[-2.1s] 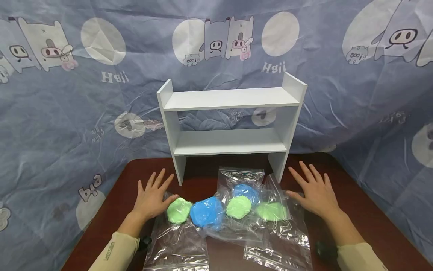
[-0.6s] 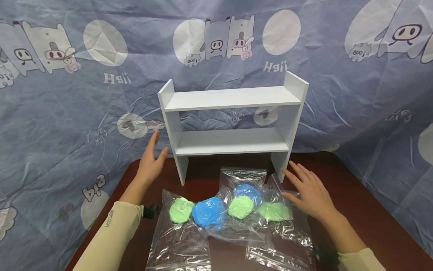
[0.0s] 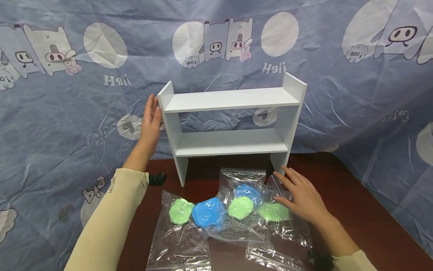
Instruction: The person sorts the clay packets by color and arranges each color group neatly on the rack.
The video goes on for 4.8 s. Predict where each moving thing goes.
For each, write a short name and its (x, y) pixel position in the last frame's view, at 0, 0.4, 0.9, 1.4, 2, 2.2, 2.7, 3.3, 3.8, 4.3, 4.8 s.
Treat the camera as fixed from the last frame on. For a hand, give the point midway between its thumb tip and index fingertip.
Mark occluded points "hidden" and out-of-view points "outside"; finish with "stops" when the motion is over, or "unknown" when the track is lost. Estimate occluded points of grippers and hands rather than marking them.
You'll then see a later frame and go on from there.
green clay in clear zip bag: (240, 208) (240, 208) (240, 208) (240, 208) (240, 208) (240, 208) (240, 208) (239, 208) (236, 207) (235, 196) (234, 178)
left hand: (161, 102) (165, 91) (169, 81) (172, 86) (171, 86) (172, 87) stops
right hand: (280, 186) (278, 187) (271, 189) (257, 195) (244, 205) (244, 207) (243, 208) (243, 210) (240, 209) (240, 199) (239, 183)

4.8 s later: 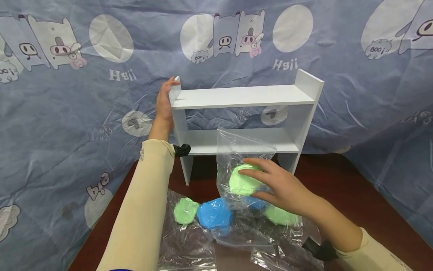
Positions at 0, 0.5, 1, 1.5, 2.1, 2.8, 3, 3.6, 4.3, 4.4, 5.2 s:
green clay in clear zip bag: (245, 180) (240, 149) (230, 110) (220, 91) (209, 88) (203, 95) stops
right hand: (250, 185) (246, 154) (235, 113) (226, 89) (215, 86) (211, 91) (210, 91) (215, 85) (222, 78) (224, 78) (237, 103)

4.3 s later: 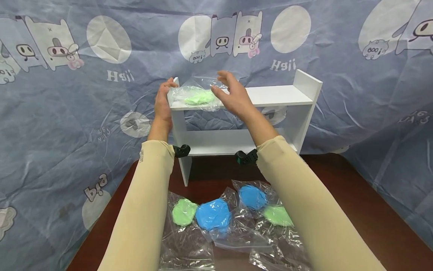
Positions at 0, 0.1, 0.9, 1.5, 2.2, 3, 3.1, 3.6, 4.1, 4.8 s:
right hand: (220, 78) (222, 79) (235, 103) (242, 141) (266, 171) (281, 198) (281, 203) (282, 211) (280, 215) (281, 216)

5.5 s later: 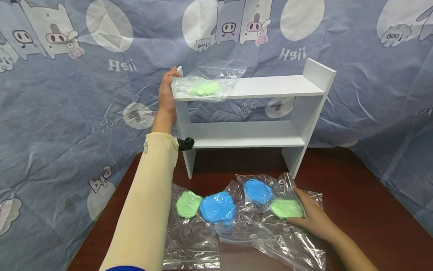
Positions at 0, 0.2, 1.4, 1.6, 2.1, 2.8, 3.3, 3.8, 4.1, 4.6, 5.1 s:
green clay in clear zip bag: (288, 209) (287, 207) (297, 196) (300, 191) (302, 177) (302, 132) (287, 91) (269, 65) (257, 58) (241, 68) (237, 83)
right hand: (295, 203) (294, 203) (304, 193) (307, 190) (310, 177) (314, 131) (300, 88) (280, 60) (267, 52) (250, 61) (248, 74)

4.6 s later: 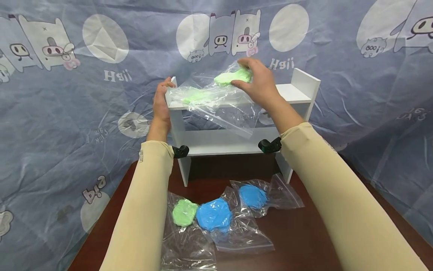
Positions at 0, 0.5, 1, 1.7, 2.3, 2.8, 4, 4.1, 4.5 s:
green clay in clear zip bag: (233, 78) (230, 92) stops
right hand: (240, 71) (239, 82) (242, 79) (249, 73) (273, 70) (310, 64) (314, 79) stops

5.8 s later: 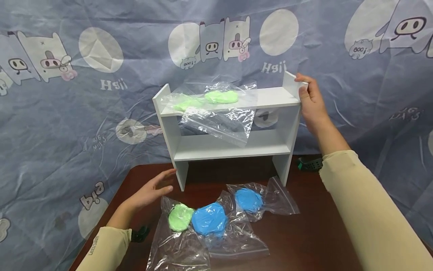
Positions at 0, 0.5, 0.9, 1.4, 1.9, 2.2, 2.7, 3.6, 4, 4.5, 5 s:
green clay in clear zip bag: (180, 218) (180, 218) (180, 218) (180, 218) (177, 219) (171, 216) (161, 198) (186, 142) (203, 105) (219, 80) (242, 74)
left hand: (178, 178) (187, 211) (188, 219) (188, 219) (184, 219) (178, 217) (168, 199) (189, 144) (206, 107) (228, 79) (247, 77)

